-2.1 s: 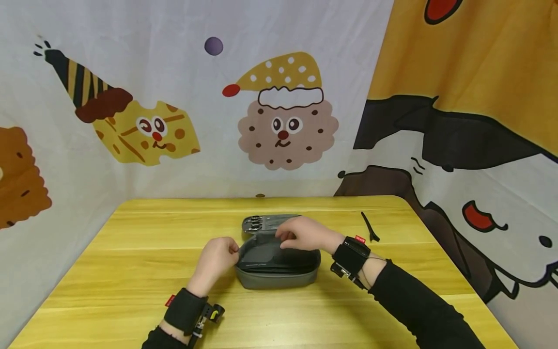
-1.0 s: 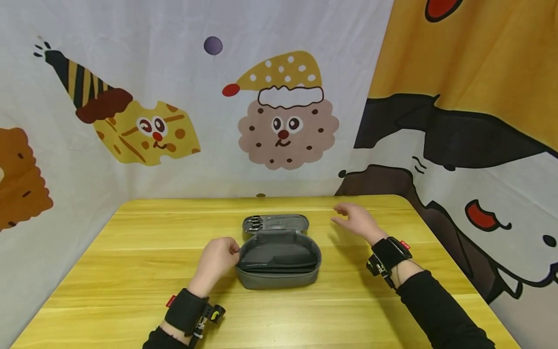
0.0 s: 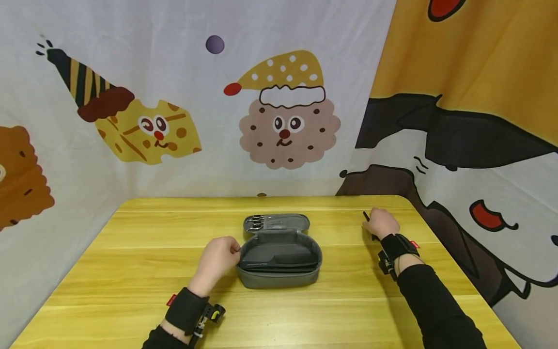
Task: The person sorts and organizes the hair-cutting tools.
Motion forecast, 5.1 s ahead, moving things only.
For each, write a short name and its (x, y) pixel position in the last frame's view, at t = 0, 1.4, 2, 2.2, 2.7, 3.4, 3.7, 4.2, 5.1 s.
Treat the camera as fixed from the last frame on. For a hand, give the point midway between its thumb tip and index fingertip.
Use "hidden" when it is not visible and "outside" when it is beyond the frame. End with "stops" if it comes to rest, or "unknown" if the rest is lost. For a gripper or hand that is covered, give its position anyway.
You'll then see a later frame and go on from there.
black hair clip: (370, 223) (352, 214) (331, 210) (324, 211) (303, 215) (285, 223) (283, 223) (283, 226) (272, 227)
left hand: (239, 256) (239, 256) (240, 254) (243, 247) (261, 239) (280, 240) (280, 240) (278, 242) (266, 239)
right hand: (370, 225) (353, 212) (332, 209) (325, 210) (304, 219) (287, 228) (286, 229) (285, 230) (306, 233)

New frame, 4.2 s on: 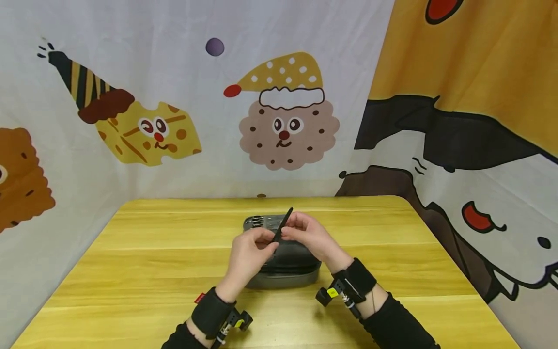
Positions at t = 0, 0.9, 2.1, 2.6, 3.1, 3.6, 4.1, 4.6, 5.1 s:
black hair clip: (282, 226) (271, 227) (272, 241) (273, 243) (273, 251) stops
left hand: (278, 243) (265, 240) (263, 248) (262, 249) (263, 251) (265, 250) (261, 239) (249, 231) (244, 229)
right hand: (285, 230) (306, 233) (314, 247) (315, 247) (315, 247) (315, 248) (313, 241) (316, 232) (312, 227)

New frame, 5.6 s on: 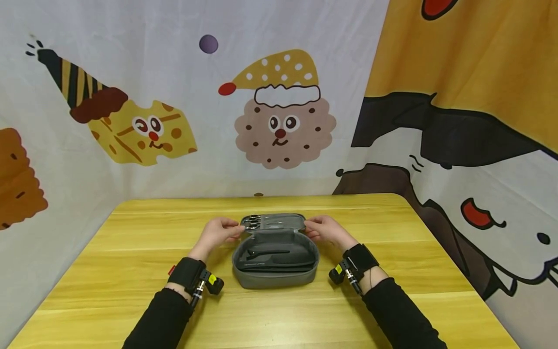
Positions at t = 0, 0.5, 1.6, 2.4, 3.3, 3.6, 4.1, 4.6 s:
left hand: (242, 227) (243, 226) (245, 227) (245, 229) (245, 234) (245, 236) (245, 239) (241, 239)

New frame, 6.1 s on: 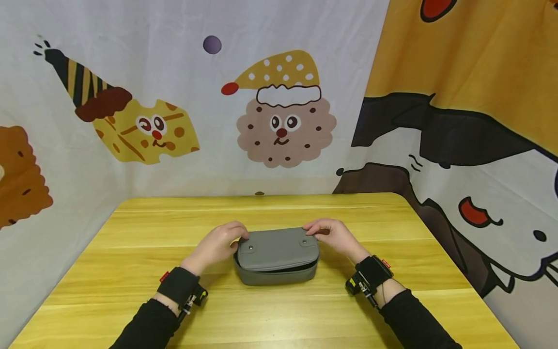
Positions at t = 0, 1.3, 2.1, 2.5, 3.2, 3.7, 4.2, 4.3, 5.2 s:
gray zippered tool case: (276, 256) (277, 257) (278, 256) (277, 257) (278, 255) (278, 254) (275, 246) (276, 245) (278, 239)
left hand: (243, 242) (243, 240) (247, 244) (247, 256) (253, 265) (253, 261) (246, 248) (247, 246) (249, 227)
right hand: (311, 236) (310, 238) (310, 234) (310, 236) (309, 238) (309, 241) (310, 242) (310, 243) (310, 258)

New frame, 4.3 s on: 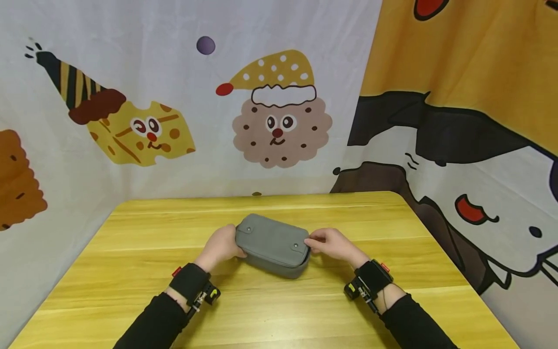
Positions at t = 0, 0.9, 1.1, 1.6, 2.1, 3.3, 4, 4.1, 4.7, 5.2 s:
left hand: (244, 247) (246, 228) (249, 224) (255, 222) (255, 222) (254, 223) (247, 220) (245, 218) (269, 232) (274, 236)
right hand: (307, 243) (307, 258) (306, 260) (306, 258) (308, 246) (306, 250) (309, 248) stops

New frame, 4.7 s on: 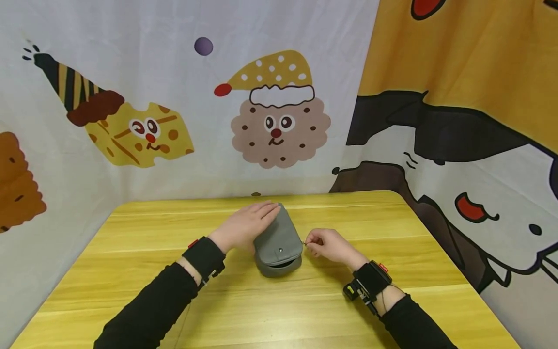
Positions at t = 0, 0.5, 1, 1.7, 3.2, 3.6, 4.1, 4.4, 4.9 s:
left hand: (268, 232) (273, 236) (273, 238) stops
right hand: (309, 247) (309, 247) (309, 247) (311, 246) (309, 260) (305, 262) (304, 263) (301, 264) (299, 266)

